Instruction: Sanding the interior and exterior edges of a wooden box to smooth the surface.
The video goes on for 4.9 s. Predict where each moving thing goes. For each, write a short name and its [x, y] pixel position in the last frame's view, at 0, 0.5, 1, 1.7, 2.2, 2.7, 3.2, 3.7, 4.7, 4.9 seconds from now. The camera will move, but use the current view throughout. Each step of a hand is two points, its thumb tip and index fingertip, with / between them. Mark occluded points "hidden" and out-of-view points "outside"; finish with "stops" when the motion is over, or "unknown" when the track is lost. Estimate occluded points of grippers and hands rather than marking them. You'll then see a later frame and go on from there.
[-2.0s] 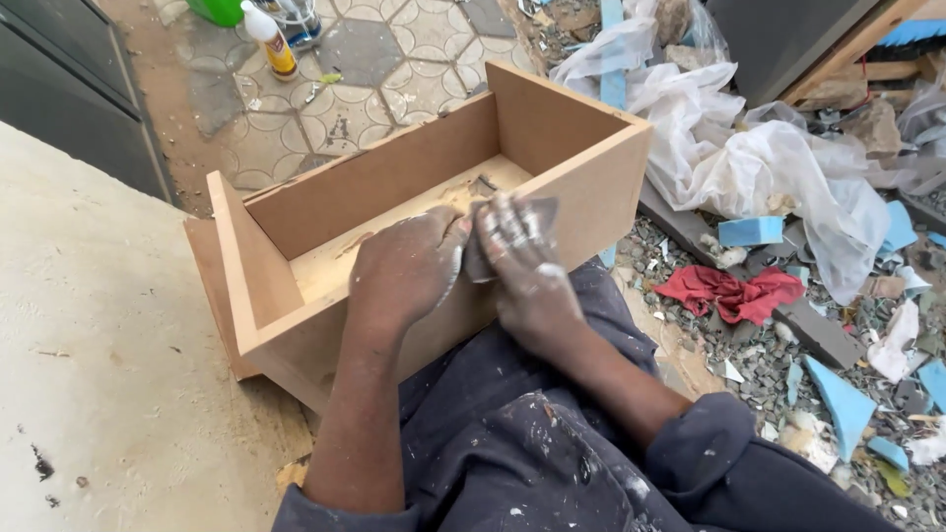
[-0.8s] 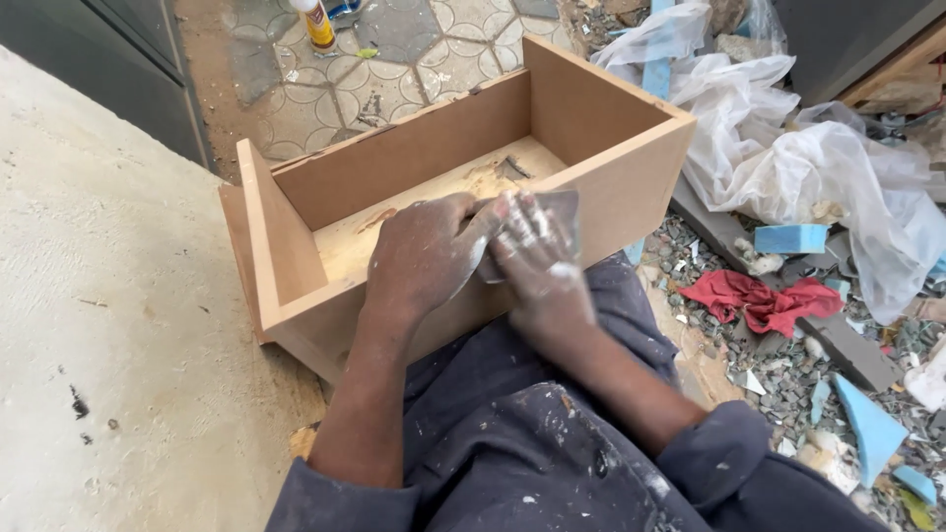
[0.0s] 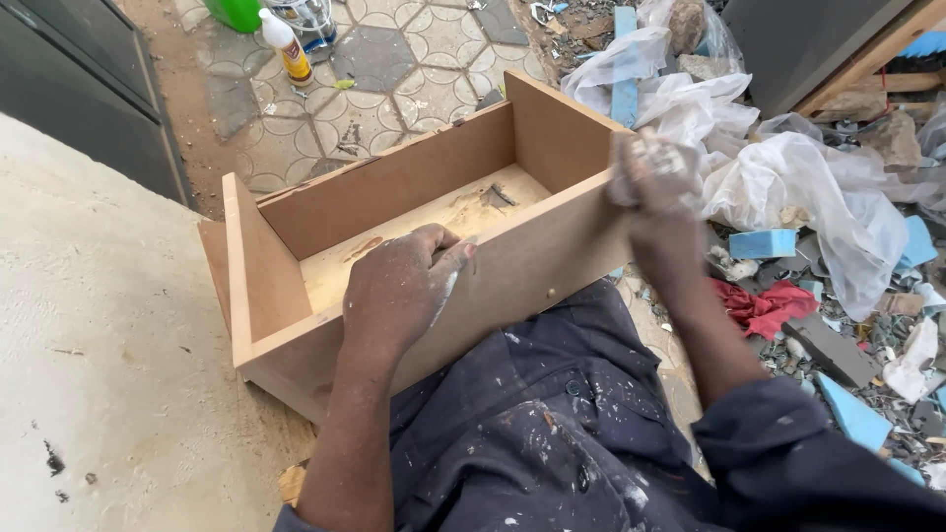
grey sanding pad: [639, 170] [638, 183] [597, 169] [625, 176] [538, 212] [626, 165] [569, 188] [529, 217] [518, 234] [631, 155]
left hand: [463, 252]/[456, 262] [477, 246]/[451, 272] [468, 251]/[445, 259] [474, 253]/[456, 247] [470, 253]/[451, 248] [471, 253]/[450, 244] [475, 249]/[451, 242] [475, 249]/[450, 244] [477, 251]/[457, 238] [478, 250]/[455, 235]
right hand: [634, 217]/[624, 183] [633, 171]/[678, 130] [591, 229]/[584, 176] [646, 215]/[625, 207] [583, 236]/[565, 216] [644, 203]/[646, 201] [611, 232]/[592, 217] [567, 254]/[546, 211] [566, 262]/[542, 216] [656, 202]/[633, 180]

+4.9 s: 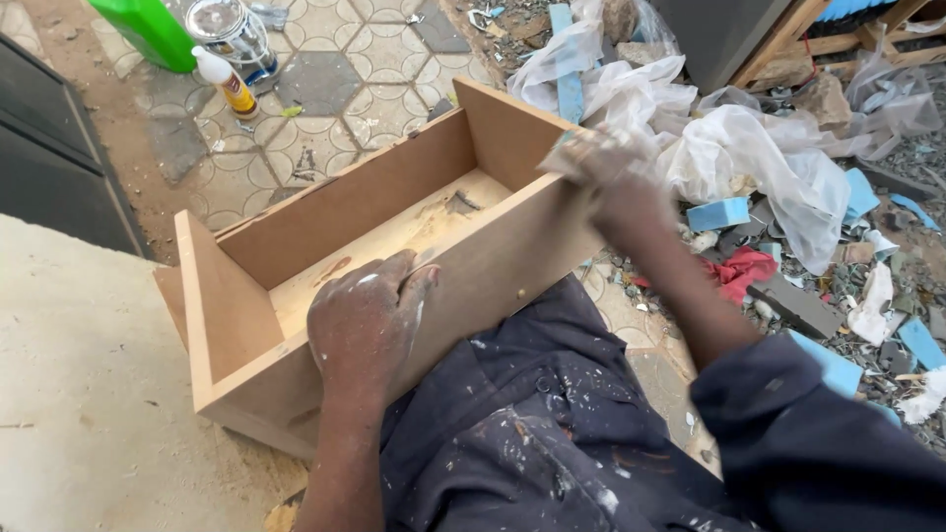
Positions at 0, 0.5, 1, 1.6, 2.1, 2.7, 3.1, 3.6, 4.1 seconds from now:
grey sanding pad: [571, 157] [559, 168] [473, 235] [533, 178] [383, 281] [401, 278] [226, 377] [542, 174] [493, 214]
open wooden box: [399, 266] [390, 262] [380, 260] [367, 279] [346, 286] [322, 305] [356, 286] [375, 263] [372, 265]
left hand: [432, 268]/[408, 257] [424, 278]/[407, 253] [424, 280]/[408, 254] [283, 392]/[264, 355] [70, 363]/[180, 270] [36, 382]/[226, 299] [121, 282]/[260, 295] [338, 292]/[342, 316] [401, 293]/[413, 274]
right hand: [600, 199]/[577, 181] [588, 190]/[535, 178] [510, 243]/[494, 236] [569, 212]/[526, 171] [430, 297]/[357, 287] [414, 299]/[382, 273] [287, 416]/[227, 382] [558, 221]/[529, 173] [507, 262]/[486, 211]

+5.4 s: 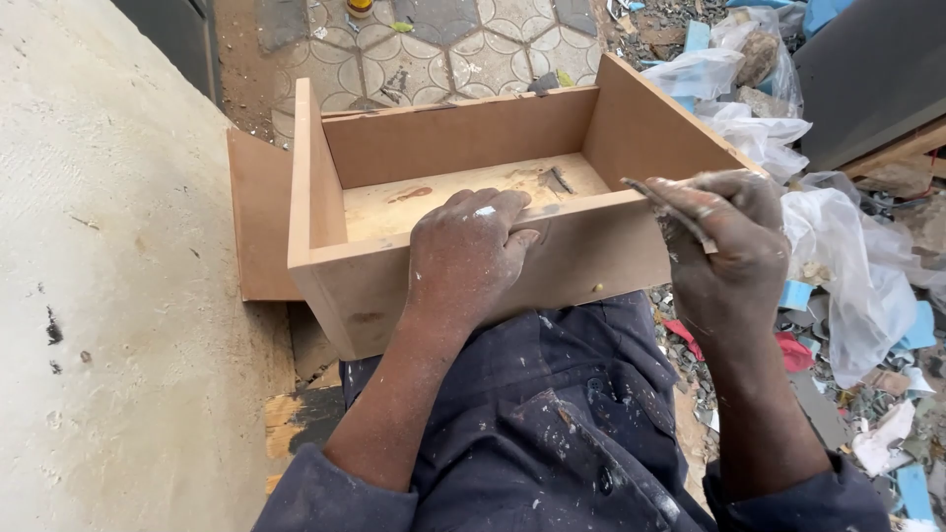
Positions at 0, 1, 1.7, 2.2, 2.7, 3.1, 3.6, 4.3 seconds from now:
grey sanding pad: [673, 211] [610, 223] [607, 213] [622, 224] [627, 223] [606, 209] [566, 221] [663, 206]
open wooden box: [495, 199] [496, 197] [495, 200] [499, 205] [500, 202] [508, 193] [510, 185] [500, 197]
left hand: [525, 239]/[514, 213] [524, 240]/[504, 179] [522, 238]/[501, 182] [519, 241]/[500, 182] [513, 255]/[498, 203] [501, 256]/[478, 238] [495, 249]/[468, 250] [526, 259]/[458, 257]
right hand: [646, 215]/[647, 187] [562, 234]/[548, 223] [561, 225]/[552, 230] [566, 230]/[556, 225] [577, 220]/[562, 215] [546, 239]/[545, 220] [515, 249]/[515, 227] [616, 225]/[602, 194]

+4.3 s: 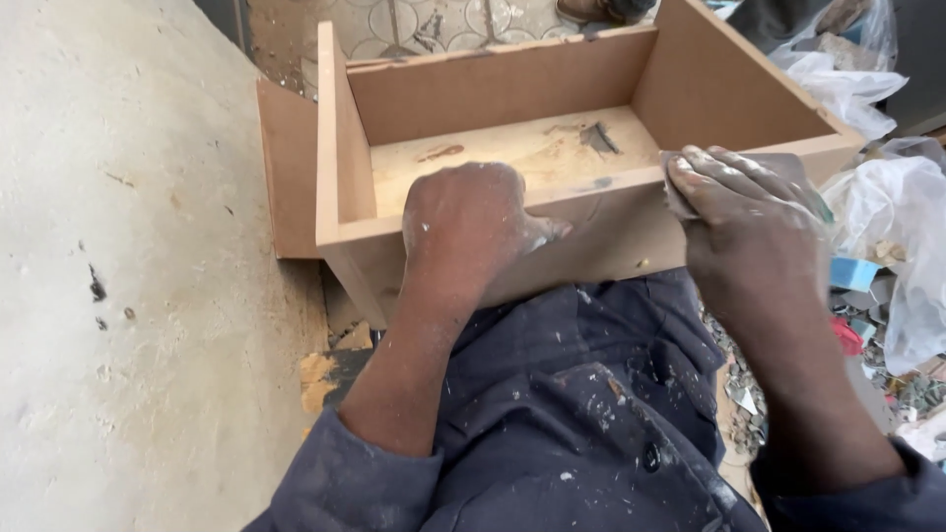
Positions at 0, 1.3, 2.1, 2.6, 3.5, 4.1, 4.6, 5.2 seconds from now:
grey sanding pad: [732, 182] [630, 206] [697, 196] [621, 208] [798, 190] [784, 187] [769, 187] [727, 183]
open wooden box: [542, 163] [555, 168] [556, 161] [557, 164] [563, 168] [564, 170] [557, 169] [542, 180]
left hand: [566, 232]/[492, 226] [527, 225]/[495, 227] [567, 233]/[496, 227] [534, 229]/[494, 227] [571, 238]/[505, 219] [599, 218]/[611, 173] [621, 266]/[614, 179] [393, 265]/[370, 216]
right hand: [673, 202]/[660, 164] [580, 239]/[567, 196] [639, 203]/[637, 185] [567, 227]/[561, 203] [804, 217]/[765, 168] [750, 197]/[749, 162] [753, 210]/[743, 160] [699, 210]/[690, 154]

